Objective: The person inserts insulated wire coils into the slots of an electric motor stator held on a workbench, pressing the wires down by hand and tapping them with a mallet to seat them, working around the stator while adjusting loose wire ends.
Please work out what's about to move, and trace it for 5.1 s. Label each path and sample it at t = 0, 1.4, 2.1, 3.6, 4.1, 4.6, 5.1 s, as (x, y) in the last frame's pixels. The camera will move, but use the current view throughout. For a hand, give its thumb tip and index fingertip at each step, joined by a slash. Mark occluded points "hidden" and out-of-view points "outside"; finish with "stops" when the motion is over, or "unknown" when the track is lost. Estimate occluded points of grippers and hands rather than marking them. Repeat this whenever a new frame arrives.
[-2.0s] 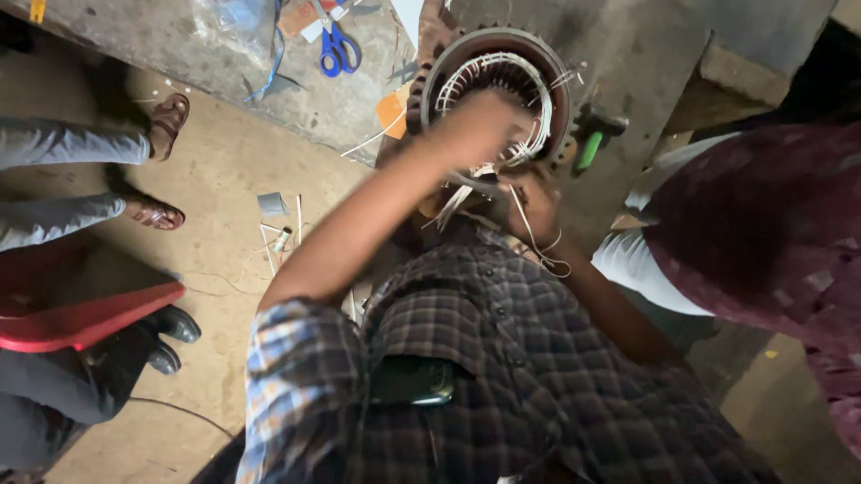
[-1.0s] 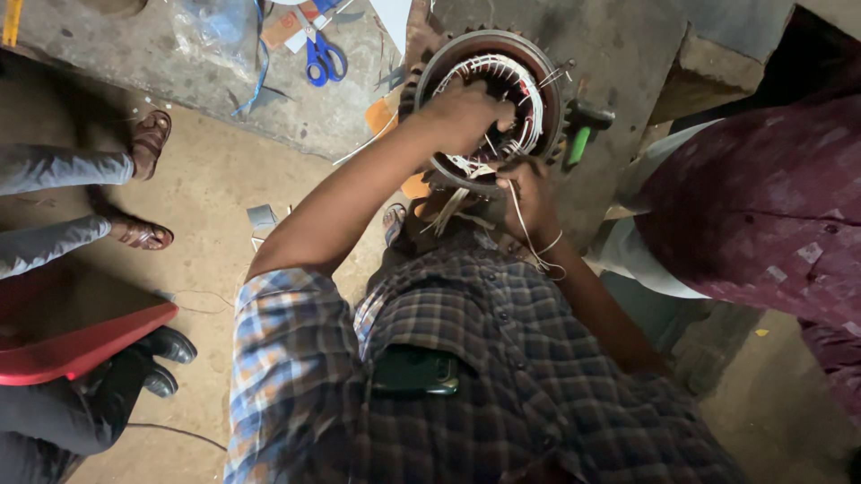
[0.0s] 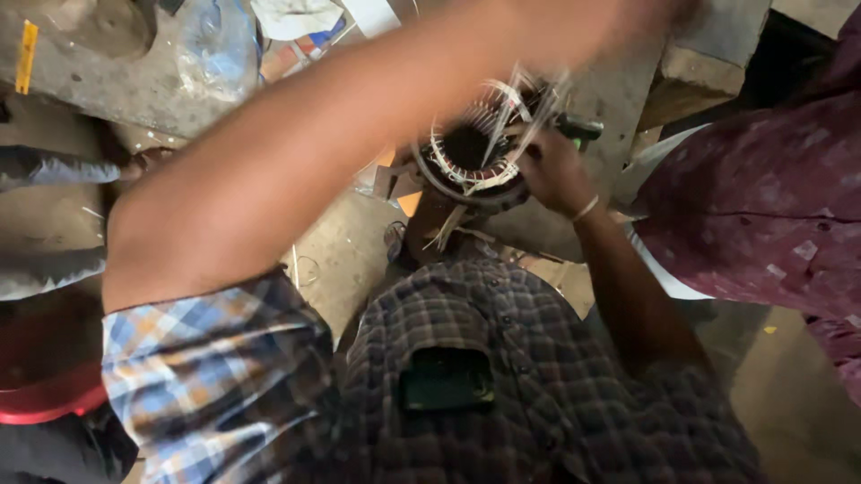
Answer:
green-handled mallet: (576, 137) (576, 137) (576, 137) (576, 137) (576, 137) (576, 137) (566, 158)
white lacing string: (518, 121) (538, 233) (534, 238) (453, 114) (497, 165) (534, 207) (488, 189)
left hand: (696, 53)/(680, 41) (498, 170)/(504, 167) (498, 149)/(492, 131) unknown
right hand: (524, 159)/(524, 140) (500, 205)/(493, 202) (496, 205)/(485, 197) (502, 216)/(490, 206) (494, 175)/(498, 157) (604, 224)/(591, 226) (543, 159)/(549, 165)

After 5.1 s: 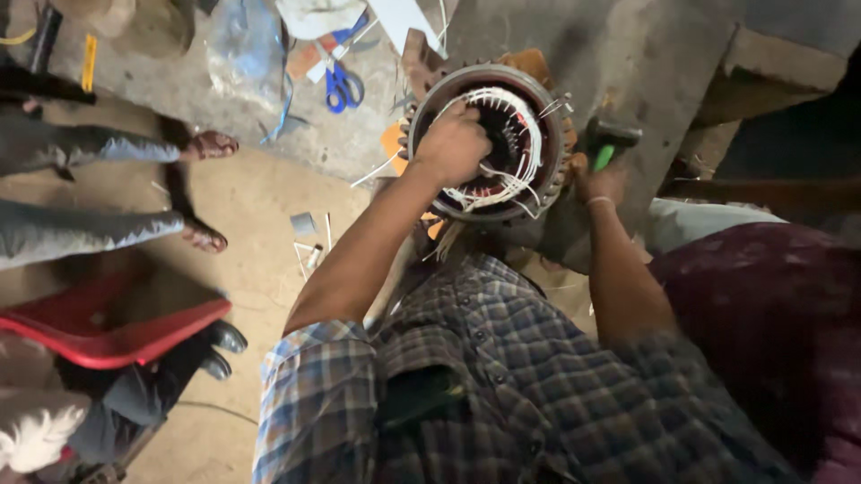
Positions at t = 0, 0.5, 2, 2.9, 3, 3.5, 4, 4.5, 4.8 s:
green-handled mallet: (607, 151) (593, 246) (548, 182) (651, 53) (494, 171) (503, 135) (510, 112) (493, 153) (530, 230)
white lacing string: (514, 181) (522, 181) (532, 208) (540, 236) (543, 242) (537, 245) (535, 242) (529, 248) (534, 250)
left hand: (474, 161)/(468, 158) (486, 164)/(472, 153) (536, 236)/(554, 236) (533, 293)/(545, 280) (533, 295)/(544, 286) (529, 292)/(544, 279) (532, 261)/(543, 265) (532, 272)/(544, 268) (538, 283)/(554, 280)
right hand: (589, 146)/(596, 154) (580, 251)/(588, 241) (572, 198)/(591, 173) (571, 104)/(600, 94) (529, 168)/(556, 168) (513, 183)/(543, 192) (500, 147)/(531, 147) (496, 220)/(502, 198) (526, 249)/(549, 239)

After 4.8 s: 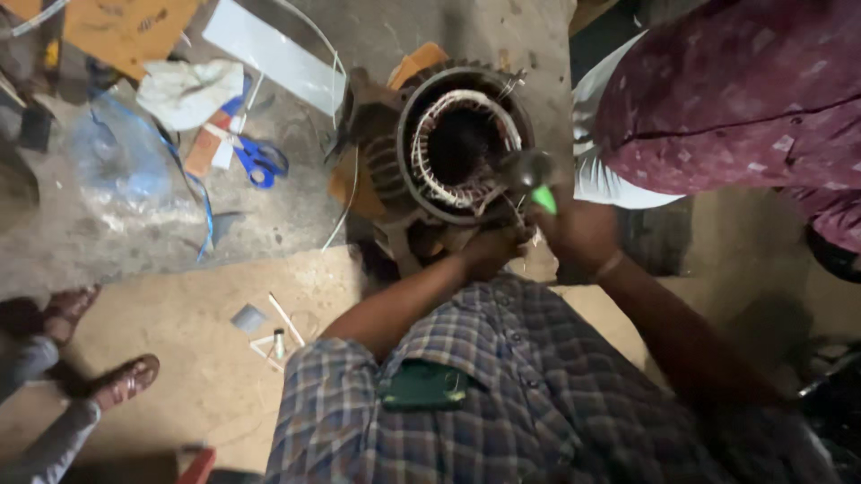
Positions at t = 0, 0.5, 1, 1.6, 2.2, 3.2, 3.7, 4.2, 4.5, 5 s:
green-handled mallet: (540, 192) (535, 183) (536, 114) (535, 128) stops
white lacing string: (515, 211) (493, 198) (495, 183) (520, 196) (544, 209) (484, 141) (418, 97) (515, 124) (623, 163) (461, 163)
left hand: (536, 236)/(545, 227) (516, 223)/(515, 215) (489, 216)/(482, 202) (586, 176)/(586, 170) (469, 168)/(472, 162) (460, 89)/(448, 79) (352, 27)/(330, 31) unknown
right hand: (541, 210)/(551, 192) (539, 185)/(539, 169) (529, 115)/(546, 97) (485, 162)/(475, 146) (500, 186)/(496, 186) (510, 185)/(506, 181) (514, 190)/(504, 184) (496, 173)/(476, 145) (612, 179)/(585, 177) (516, 142)/(525, 140)

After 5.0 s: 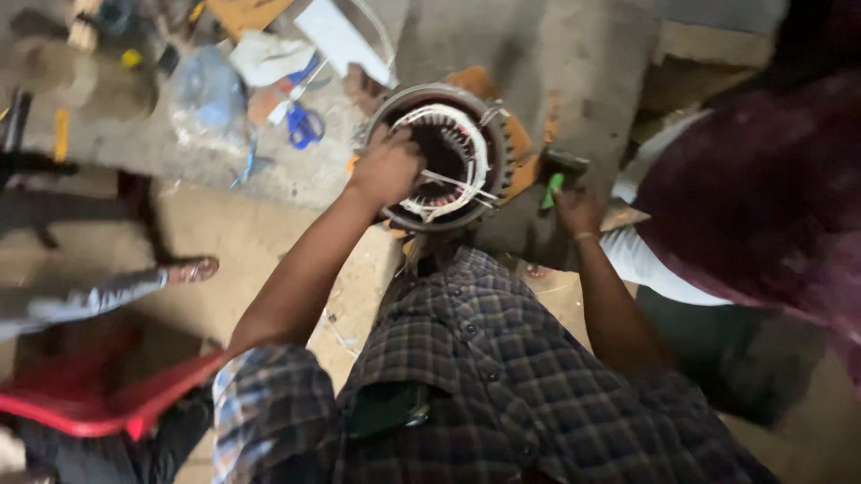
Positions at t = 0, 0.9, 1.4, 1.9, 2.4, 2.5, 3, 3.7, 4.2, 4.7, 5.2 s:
green-handled mallet: (557, 177) (495, 236) (586, 223) (574, 88) (463, 174) (455, 121) (445, 150) (463, 81) (524, 189) (570, 158) (551, 165)
white lacing string: (457, 184) (476, 184) (488, 195) (517, 219) (521, 221) (520, 217) (518, 215) (510, 217) (510, 216) (517, 235) (526, 256)
left hand: (425, 178)/(416, 170) (436, 162)/(432, 166) (478, 208)/(480, 199) (525, 258)/(527, 253) (527, 253)/(531, 248) (526, 253)/(532, 247) (524, 252)/(530, 252) (518, 255)/(520, 252) (521, 249)/(527, 242) (481, 220)/(474, 218) (536, 246)/(527, 231)
right hand: (541, 186)/(556, 189) (496, 258)/(500, 237) (566, 242)/(567, 231) (506, 146)/(528, 117) (472, 103)/(500, 98) (464, 138)/(496, 123) (456, 166)/(480, 149) (459, 134)/(478, 112) (513, 202)/(525, 187) (559, 170)/(573, 158) (486, 203)/(472, 180)

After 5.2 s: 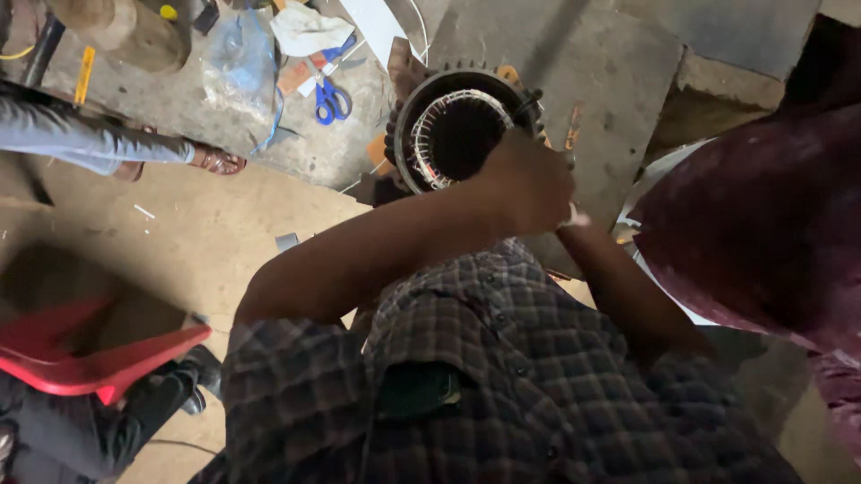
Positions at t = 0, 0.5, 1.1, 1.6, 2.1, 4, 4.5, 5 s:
green-handled mallet: (569, 168) (548, 170) stops
white lacing string: (536, 251) (544, 274) (552, 283) (547, 275) (529, 242) (524, 114) (564, 213) (487, 147)
left hand: (556, 231)/(548, 218) (502, 188)/(511, 180) (471, 177)/(490, 167) (494, 166)/(503, 157) (502, 134)/(495, 119) (608, 150)/(667, 62) (506, 184)/(507, 180) (442, 139)/(444, 136)
right hand: (507, 191)/(496, 167) (501, 203)/(498, 195) (502, 204)/(497, 198) (498, 207)/(502, 205) (497, 203)/(499, 202) (491, 165)/(502, 136) (635, 225)/(615, 228) (520, 193)/(565, 169)

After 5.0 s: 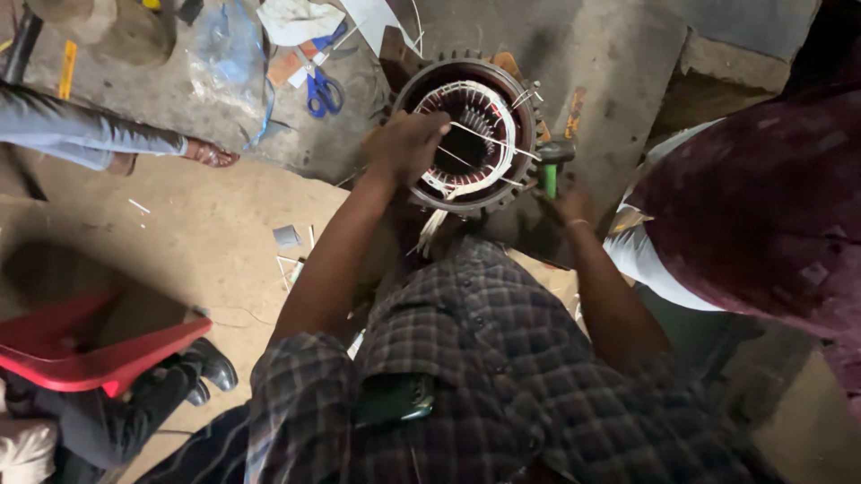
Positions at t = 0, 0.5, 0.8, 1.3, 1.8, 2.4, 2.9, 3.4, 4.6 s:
green-handled mallet: (550, 167) (601, 218) (558, 234) (549, 210) (540, 135) (587, 28) (495, 125) (548, 95) (509, 138)
white lacing string: (491, 140) (491, 133) (495, 131) (496, 124) (532, 194) (534, 194) (536, 194) (540, 194) (544, 194)
left hand: (443, 132)/(445, 128) (457, 126)/(462, 121) (451, 120)/(456, 113) (461, 106)/(465, 100) (580, 251)/(602, 229) (574, 266)/(596, 238) (579, 268)/(593, 241) (579, 253)/(592, 239) (582, 255)/(578, 248)
right hand: (525, 186)/(572, 160) (588, 211)/(589, 228) (558, 249)/(555, 238) (557, 222)/(571, 209) (563, 153)/(577, 138) (520, 95)/(528, 98) (497, 154)/(522, 149) (528, 136)/(535, 143) (524, 150)/(539, 136)

